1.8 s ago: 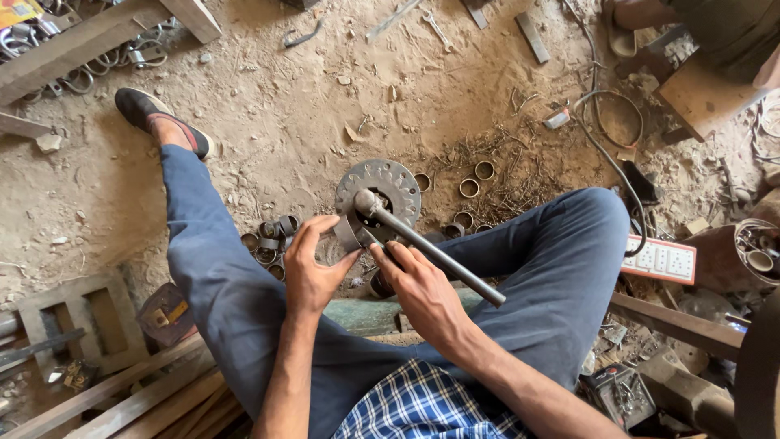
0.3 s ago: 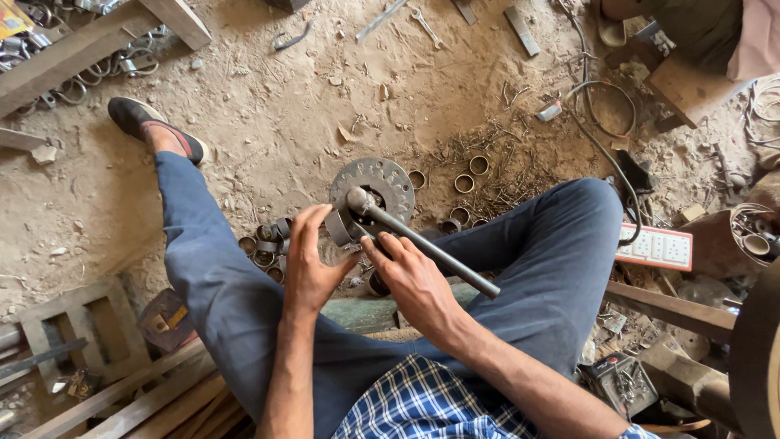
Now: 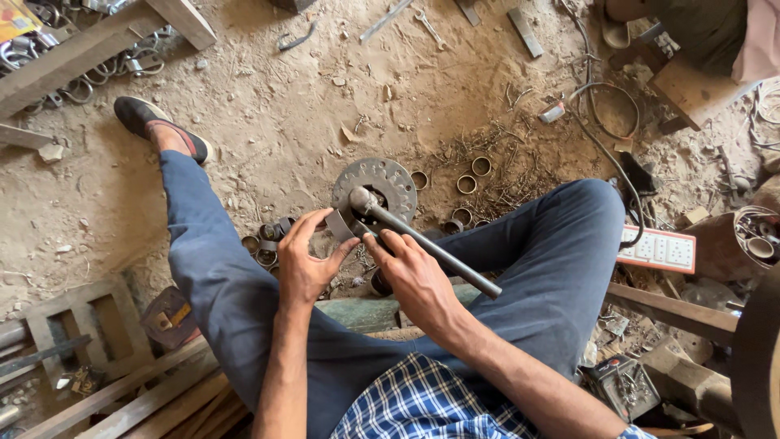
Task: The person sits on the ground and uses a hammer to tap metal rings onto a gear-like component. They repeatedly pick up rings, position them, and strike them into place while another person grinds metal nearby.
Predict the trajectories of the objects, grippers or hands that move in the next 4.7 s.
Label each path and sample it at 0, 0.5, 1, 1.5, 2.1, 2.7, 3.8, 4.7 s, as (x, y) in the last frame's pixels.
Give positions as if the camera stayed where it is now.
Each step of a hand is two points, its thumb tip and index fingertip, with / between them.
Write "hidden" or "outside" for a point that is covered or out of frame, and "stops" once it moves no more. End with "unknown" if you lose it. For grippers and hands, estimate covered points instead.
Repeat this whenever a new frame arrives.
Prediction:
wide metal ring: (340, 226) (338, 225) (334, 221) (336, 227) (307, 223) (325, 228) (367, 244) (372, 254)
small flat metal strip: (366, 229) (362, 232) (361, 230) (357, 233) (357, 275) (387, 328) hidden hidden
left hand: (356, 239)/(328, 209) (356, 241)/(328, 204) (353, 238)/(325, 206) (349, 242)/(322, 208) (328, 227)/(295, 205) (346, 237)/(312, 210) (386, 258)/(365, 217) (395, 269)/(374, 227)
right hand: (404, 275)/(372, 229) (395, 270)/(368, 231) (396, 271)/(366, 229) (390, 277)/(363, 232) (382, 288)/(368, 272) (390, 309)/(381, 297) (389, 232)/(389, 216) (399, 230)/(402, 227)

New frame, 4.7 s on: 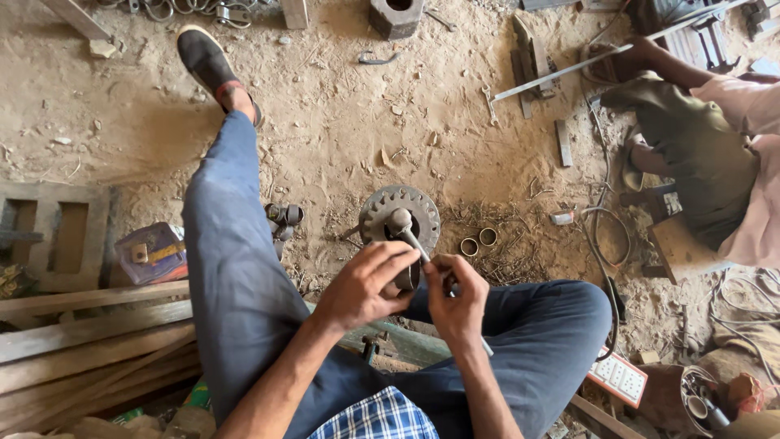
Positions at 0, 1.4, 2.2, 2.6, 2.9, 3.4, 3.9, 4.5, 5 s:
steel hammer: (424, 256) (411, 251) (410, 251) (416, 244) (427, 235) (423, 249) (401, 247) (412, 233) (419, 228)
wide metal ring: (403, 274) (380, 224) (379, 224) (377, 221) (376, 222) (380, 220) (374, 225) stops
left hand: (417, 296)/(419, 251) (396, 247)/(377, 208) (399, 243)/(372, 208) (396, 246)/(371, 206) (393, 247)/(366, 198) (394, 240)/(369, 206) (392, 243)/(368, 206) (387, 246)/(371, 207) (392, 248)/(374, 208)
right hand: (434, 262)/(438, 261) (410, 273)/(413, 229) (413, 277)/(416, 233) (416, 278)/(420, 234) (430, 268)/(437, 223) (422, 279)/(429, 235) (405, 277)/(408, 230) (417, 273)/(419, 227) (422, 262)/(429, 217)

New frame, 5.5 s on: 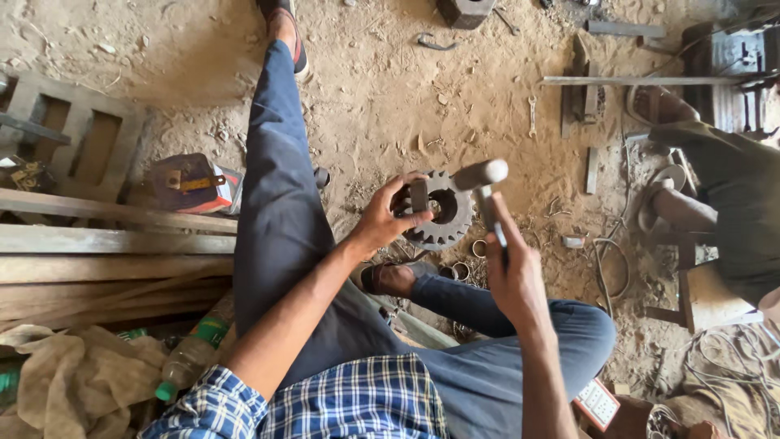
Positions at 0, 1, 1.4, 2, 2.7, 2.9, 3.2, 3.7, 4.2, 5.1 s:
steel hammer: (489, 210) (464, 248) (485, 256) (512, 228) (515, 235) (507, 235) (501, 236) (500, 238) (496, 244) (490, 250)
wide metal ring: (418, 196) (436, 215) (437, 208) (431, 213) (446, 215) (448, 208) (437, 219) (443, 210) (440, 200) (428, 193)
toothed steel gear: (438, 209) (438, 209) (438, 209) (438, 209) (469, 213) (468, 212) (462, 217) (464, 216) (449, 216) (449, 216)
left hand: (431, 221)/(427, 179) (442, 242)/(449, 202) (446, 235)/(447, 194) (441, 240)/(445, 201) (453, 245)/(456, 204) (457, 235)/(459, 196) (445, 242)/(445, 204) (454, 235)/(454, 195) (452, 220)/(449, 182) (438, 210)/(431, 172)
right hand: (490, 234)/(496, 197) (462, 275)/(477, 236) (472, 266)/(481, 252) (480, 233)/(499, 244) (487, 248)/(502, 245) (483, 243)/(499, 244) (484, 242)/(496, 241) (484, 245)/(499, 244) (485, 256)/(496, 249) (479, 262)/(500, 230)

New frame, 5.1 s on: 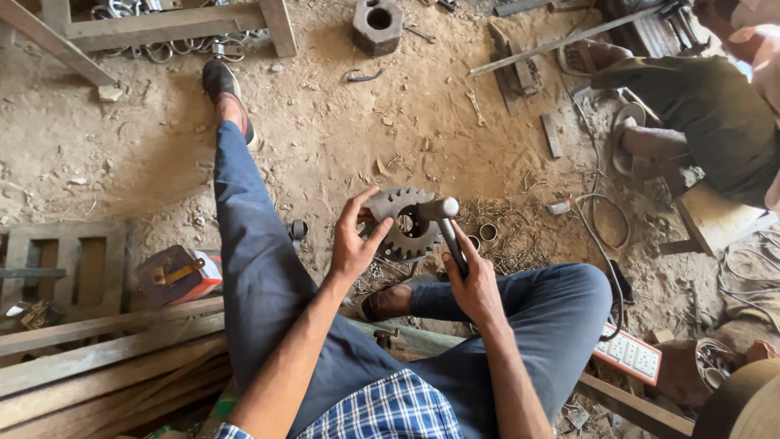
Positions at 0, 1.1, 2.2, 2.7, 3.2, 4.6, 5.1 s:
steel hammer: (451, 240) (432, 226) (431, 229) (428, 226) (430, 221) (427, 239) (430, 231)
wide metal ring: (378, 207) (393, 211) (385, 209) (388, 207) (388, 211) (386, 211) (331, 196)
left hand: (391, 220)/(375, 188) (401, 231)/(388, 196) (398, 226)/(383, 194) (399, 227)/(379, 186) (404, 228)/(386, 192) (398, 228)/(380, 195) (349, 198)/(337, 186)
right hand: (444, 255)/(454, 220) (428, 250)/(425, 209) (425, 251)/(420, 213) (421, 252)/(415, 211) (425, 246)/(423, 206) (421, 259)/(414, 218) (427, 253)/(441, 206)

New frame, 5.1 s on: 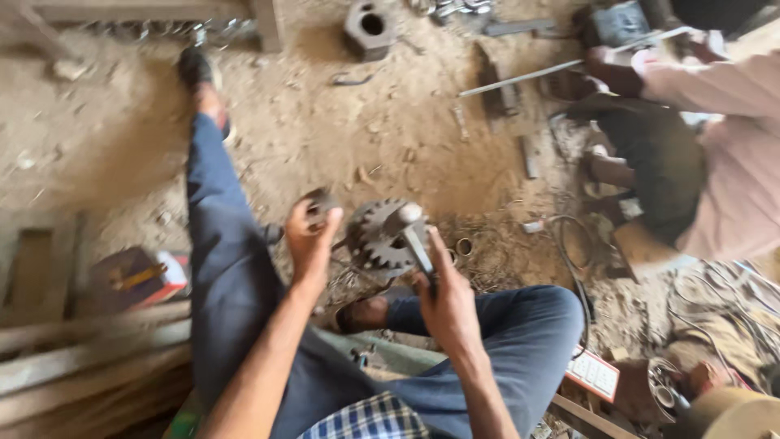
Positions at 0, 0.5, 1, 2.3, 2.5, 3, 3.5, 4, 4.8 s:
steel hammer: (418, 250) (417, 288) (417, 288) (417, 288) (417, 288) (417, 288) (417, 288) (403, 264) (425, 261)
wide metal ring: (318, 210) (362, 226) (454, 314) (309, 237) (309, 234) (317, 234) (321, 235) (332, 235) (352, 241)
small flat metal strip: hidden hidden hidden (382, 276) (366, 271) hidden hidden hidden hidden
left hand: (337, 213)/(324, 199) (376, 244)/(357, 207) (465, 344)/(447, 284) (301, 240)/(306, 235) (301, 237)/(304, 236) (310, 239)/(317, 233) (318, 240)/(324, 228) (351, 247)/(326, 215) (369, 257)/(344, 224)
right hand: (418, 275)/(434, 228) (391, 336)/(399, 271) (352, 419)/(353, 346) (382, 287)/(390, 310) (374, 292)/(374, 311) (367, 318)/(361, 303) (384, 326)/(386, 320) (411, 299)/(419, 264) (425, 299)/(423, 310)

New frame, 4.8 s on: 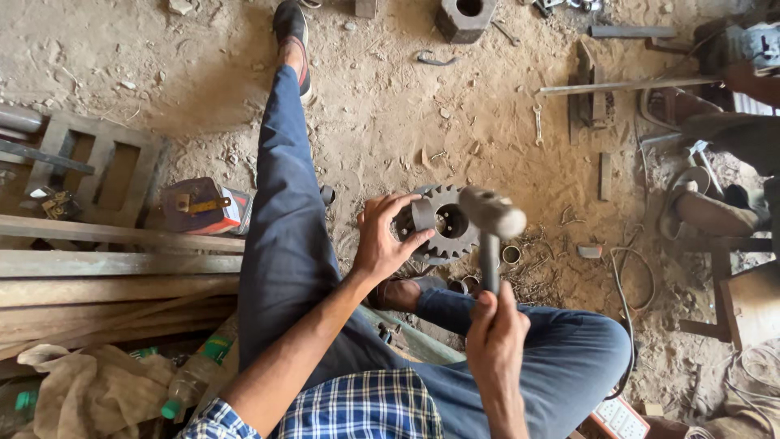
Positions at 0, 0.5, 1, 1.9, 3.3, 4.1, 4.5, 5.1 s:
steel hammer: (490, 254) (470, 258) (462, 254) (492, 243) (481, 254) (520, 238) (492, 232) (533, 224)
wide metal ring: (422, 216) (395, 200) (403, 200) (419, 210) (422, 210) stops
left hand: (435, 235)/(417, 197) (374, 193)/(402, 188) (412, 211)/(413, 186) (433, 228)/(411, 187) (431, 228)/(421, 188) (436, 225)/(421, 188) (430, 234)/(424, 193) (433, 232)/(421, 194)
right hand: (486, 290)/(479, 302) (474, 293)/(471, 305) (465, 292)/(465, 305) (486, 284)/(479, 296) (486, 292)/(477, 306) (520, 284)/(504, 304) (499, 274)/(496, 293) (529, 275)/(513, 298)

